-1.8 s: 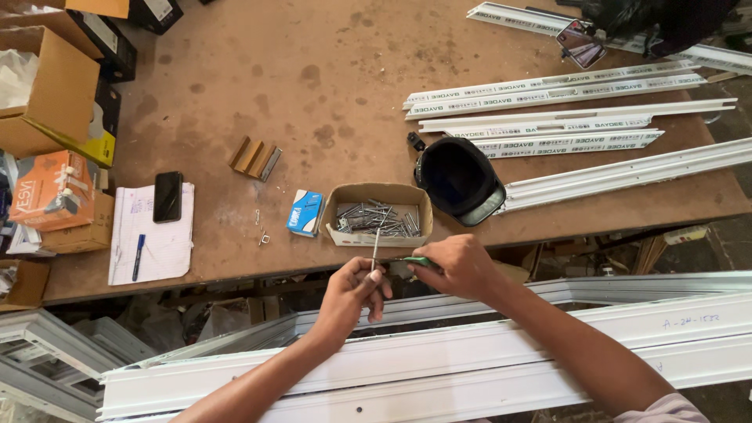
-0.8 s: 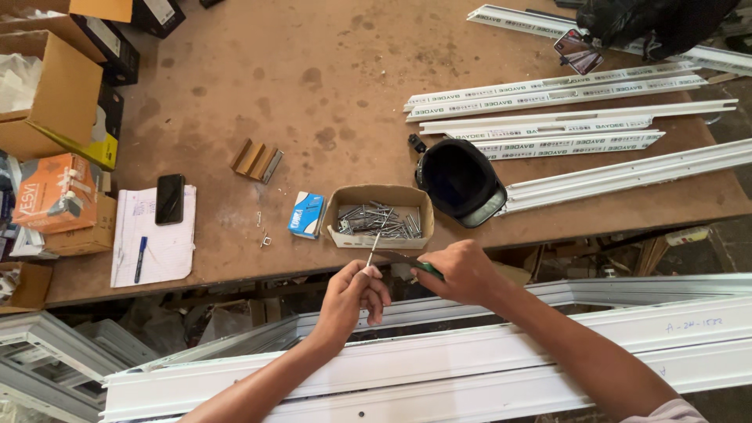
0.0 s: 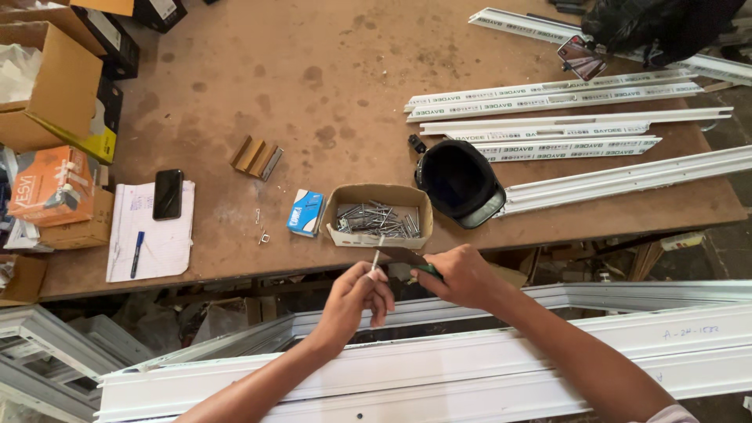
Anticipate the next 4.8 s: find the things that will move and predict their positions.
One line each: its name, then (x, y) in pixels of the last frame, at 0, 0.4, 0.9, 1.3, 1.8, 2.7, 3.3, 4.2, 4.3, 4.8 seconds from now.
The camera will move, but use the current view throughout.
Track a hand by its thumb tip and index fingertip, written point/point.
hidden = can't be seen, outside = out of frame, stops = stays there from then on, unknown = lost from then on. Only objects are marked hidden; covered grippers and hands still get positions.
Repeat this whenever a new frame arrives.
small thin metal plate: (377, 256) (388, 264) (389, 269) (390, 264) (393, 269) (392, 266) (382, 252) (394, 269) (405, 278) (383, 255)
left hand: (373, 272)/(382, 282) (382, 272)/(392, 285) (385, 276)/(394, 286) (383, 274)/(392, 285) (386, 276)/(396, 287) (384, 274)/(394, 285) (375, 270)/(385, 279) (386, 284)/(394, 296) (391, 297)/(400, 304) (377, 271)/(387, 282)

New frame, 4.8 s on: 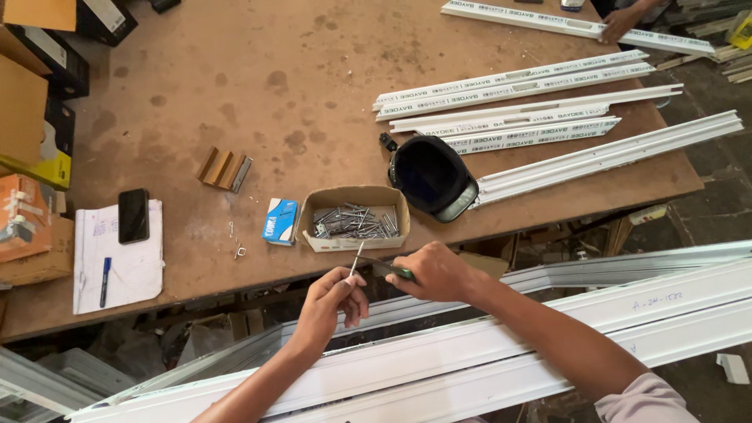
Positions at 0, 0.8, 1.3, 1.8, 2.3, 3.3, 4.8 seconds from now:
small thin metal plate: (355, 261) (374, 276) (357, 259) (367, 270) (369, 270) (365, 267) (372, 271)
left hand: (351, 277)/(361, 288) (365, 296)/(372, 303) (350, 275)/(360, 286) (364, 288)/(369, 299) (361, 285)/(369, 295) (357, 284)/(367, 295) (362, 292)/(370, 298)

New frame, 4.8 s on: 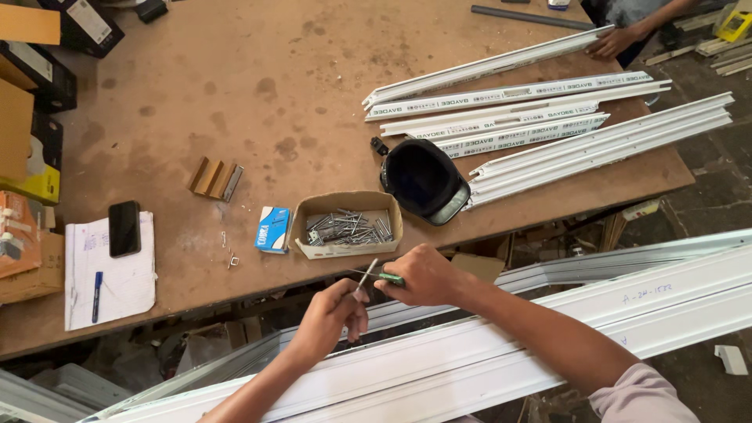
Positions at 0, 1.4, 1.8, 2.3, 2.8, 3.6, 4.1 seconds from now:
green-handled putty knife: (381, 276) (382, 286) (385, 288) (389, 289) (390, 290) (393, 314) (396, 316)
small thin metal plate: (365, 275) (358, 273) (355, 270) (361, 274) (362, 276) (310, 301) hidden
left hand: (356, 296)/(364, 302) (351, 292)/(355, 298) (349, 289)/(355, 293) (358, 291)/(359, 299) (360, 292)/(359, 299) (301, 322)/(301, 322) outside
right hand: (379, 287)/(396, 281) (382, 300)/(401, 288) (387, 302)/(400, 292) (392, 304)/(403, 292) (395, 304)/(404, 293) (411, 304)/(406, 304) (415, 304)/(404, 306)

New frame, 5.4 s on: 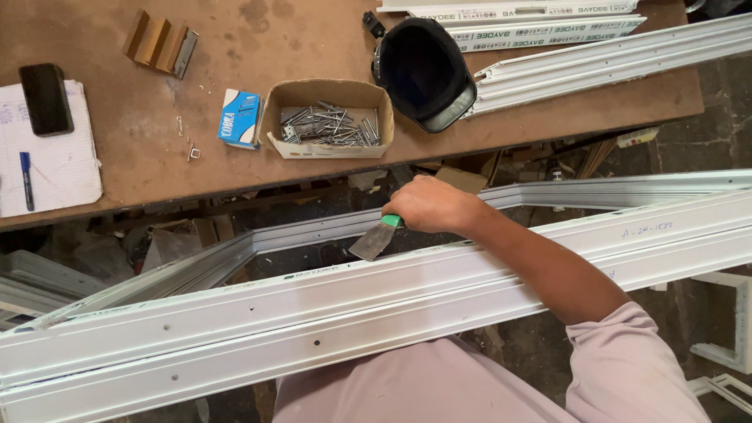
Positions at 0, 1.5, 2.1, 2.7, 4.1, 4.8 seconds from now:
green-handled putty knife: (383, 229) (370, 190) (376, 171) (369, 175) (377, 171) (377, 170)
small thin metal plate: hidden (339, 164) (330, 157) (352, 182) (343, 182) (333, 164)
left hand: (310, 368)/(307, 355) (328, 197)/(330, 190) (323, 176)/(327, 193) (337, 201)/(337, 205) (334, 190)/(334, 202) (327, 176)/(326, 194)
right hand: (406, 218)/(391, 219) (377, 196)/(374, 176) (368, 186)/(375, 180) (366, 187)/(369, 176) (366, 185)/(378, 180) (370, 184)/(376, 176)

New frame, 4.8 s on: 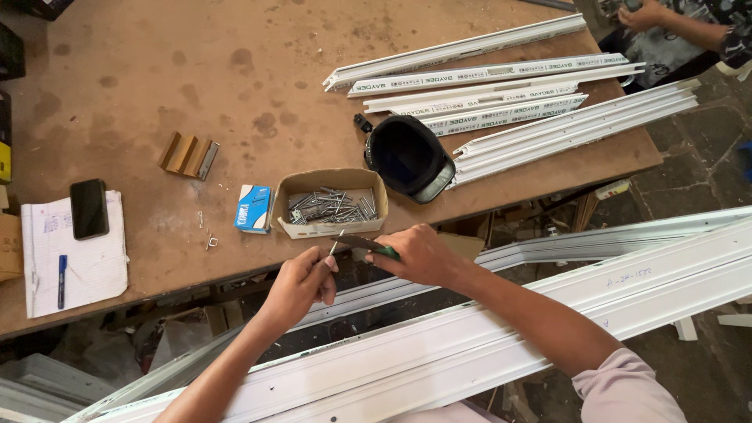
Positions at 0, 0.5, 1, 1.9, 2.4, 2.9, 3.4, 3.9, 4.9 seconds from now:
green-handled putty knife: (374, 247) (368, 258) (368, 256) (365, 260) (363, 262) (366, 255) (375, 236) (378, 229) (368, 245)
left hand: (330, 257)/(331, 273) (337, 268)/(335, 272) (334, 261)/(330, 270) (327, 267)/(336, 256) (330, 263)/(336, 245) (332, 263)/(338, 262) stops
right hand: (369, 261)/(374, 252) (367, 269)/(370, 256) (367, 269)/(369, 258) (366, 271)/(371, 263) (364, 272)/(366, 261) (365, 264)/(370, 252) (368, 246)/(376, 239) (371, 240)/(389, 242) (363, 260)/(382, 251)

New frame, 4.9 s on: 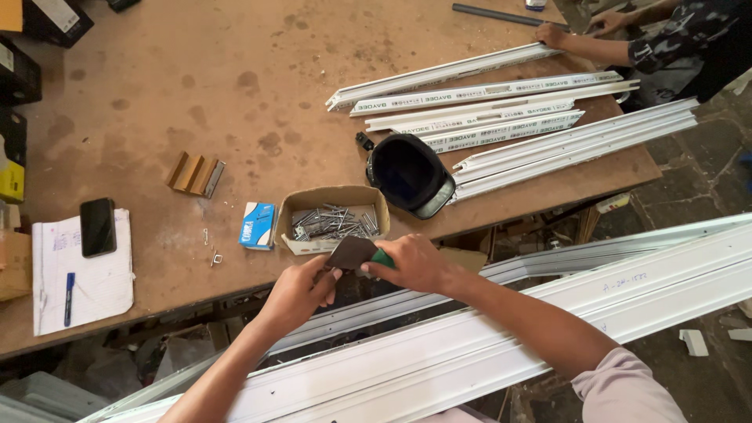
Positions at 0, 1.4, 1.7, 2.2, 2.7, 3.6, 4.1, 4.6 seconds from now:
green-handled putty knife: (369, 254) (365, 290) (367, 292) (367, 293) (369, 292) (374, 295) (375, 296) (364, 275)
left hand: (339, 274)/(336, 273) (342, 308)/(332, 298) (348, 320)/(340, 305) (341, 316)/(336, 301) (335, 308)/(334, 299) (332, 307)/(326, 304) (331, 308)/(322, 307) (317, 276)/(311, 267)
right hand: (364, 268)/(382, 260) (372, 301)/(380, 287) (373, 304)/(381, 288) (374, 306)/(385, 291) (377, 305)/(388, 290) (389, 304)/(394, 290) (392, 306)/(395, 292) (375, 284)/(383, 275)

